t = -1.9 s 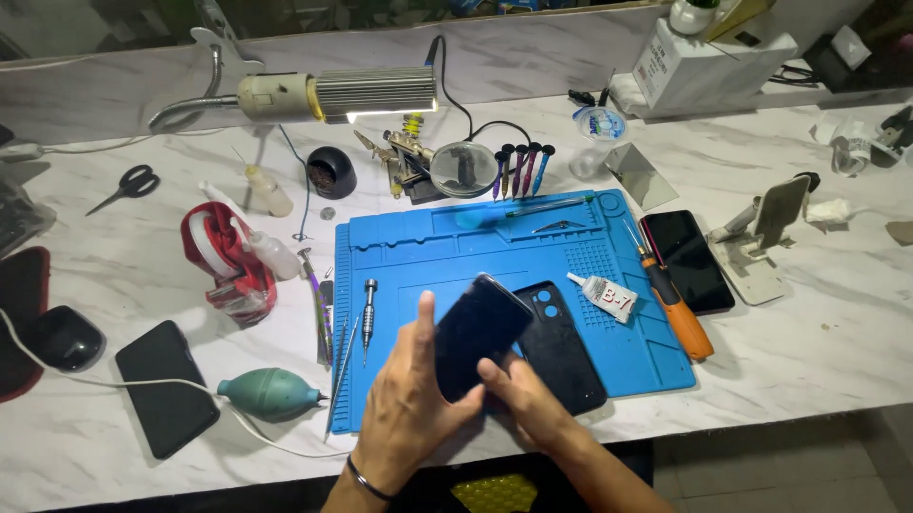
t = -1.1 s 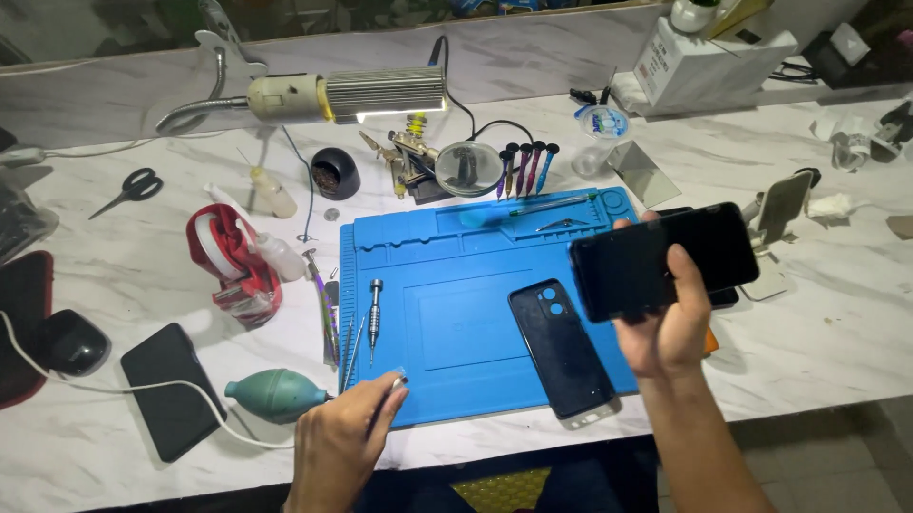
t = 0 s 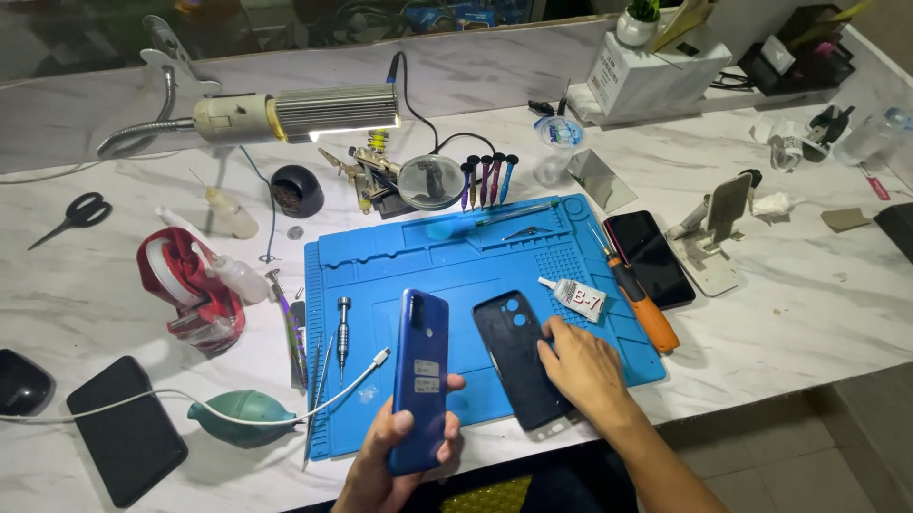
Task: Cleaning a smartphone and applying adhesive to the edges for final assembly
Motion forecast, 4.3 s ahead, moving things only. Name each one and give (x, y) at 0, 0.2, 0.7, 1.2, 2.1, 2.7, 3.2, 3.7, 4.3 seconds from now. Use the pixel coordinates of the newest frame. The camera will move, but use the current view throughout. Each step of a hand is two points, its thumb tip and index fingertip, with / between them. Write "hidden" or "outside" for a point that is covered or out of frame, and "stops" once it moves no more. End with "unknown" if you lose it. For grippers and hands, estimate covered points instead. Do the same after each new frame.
blue smartphone with black screen: (419, 380) (455, 398) (512, 384) (515, 368) (518, 350) (526, 348) (527, 341) (506, 325) (450, 334)
black phone case: (519, 359) (521, 372) (520, 365) (518, 368) (518, 350) (524, 349) (523, 344) (504, 327) (446, 336)
white charging cable: (183, 395) (183, 395) (183, 395) (183, 395) (183, 395) (183, 395) (183, 395) (113, 414) (5, 480)
left hand: (416, 411)/(460, 382) (464, 436)/(476, 379) (526, 448)/(488, 348) (516, 434)/(471, 337) (468, 407)/(467, 367) (458, 394)/(477, 371) (501, 408)/(492, 371) (381, 369)/(373, 361) (398, 401)/(396, 386)
right hand: (541, 345)/(550, 341) (542, 345)/(543, 345) (549, 365)/(493, 315) (580, 331)/(513, 290) (537, 345)/(510, 292) (536, 365)/(520, 285) (527, 362)/(511, 294) (518, 320)/(497, 279) (465, 327)/(440, 284)

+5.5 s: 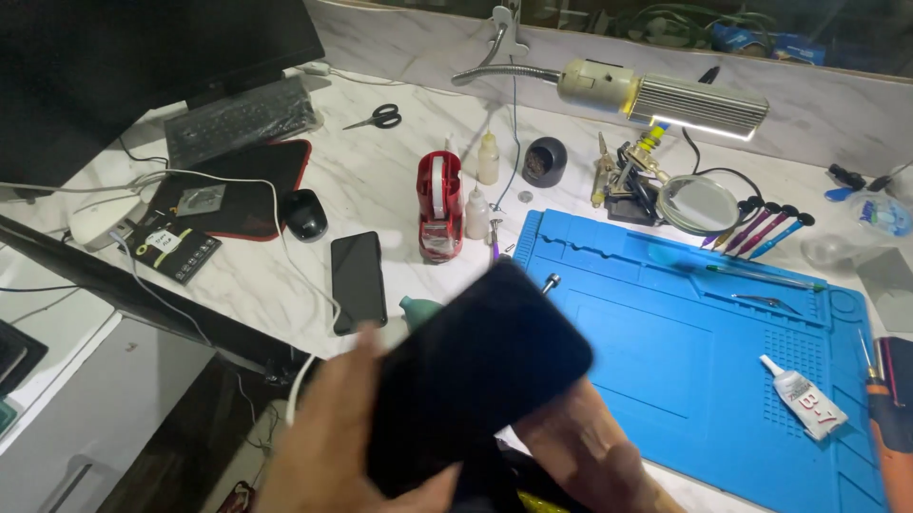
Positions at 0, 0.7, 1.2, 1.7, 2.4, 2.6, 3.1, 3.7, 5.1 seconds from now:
blue smartphone with black screen: (471, 378) (244, 242) (247, 218) stops
black phone case: (471, 378) (244, 242) (247, 218) stops
white charging cable: (292, 264) (200, 167) (170, 291) (158, 312) stops
B-7000 glue tube: (807, 403) (807, 403) (807, 403) (807, 403) (807, 403) (807, 403) (796, 397) (694, 450) (638, 342)
left hand: (452, 467)/(363, 323) (267, 269)/(203, 237) (274, 241)/(220, 227) (294, 233)/(242, 196) (775, 481)/(816, 443) (678, 387)/(700, 361) (642, 441)/(598, 454) (659, 393)/(621, 422) (606, 349)/(605, 321)
right hand: (645, 382)/(576, 295) (780, 470)/(752, 426) unknown

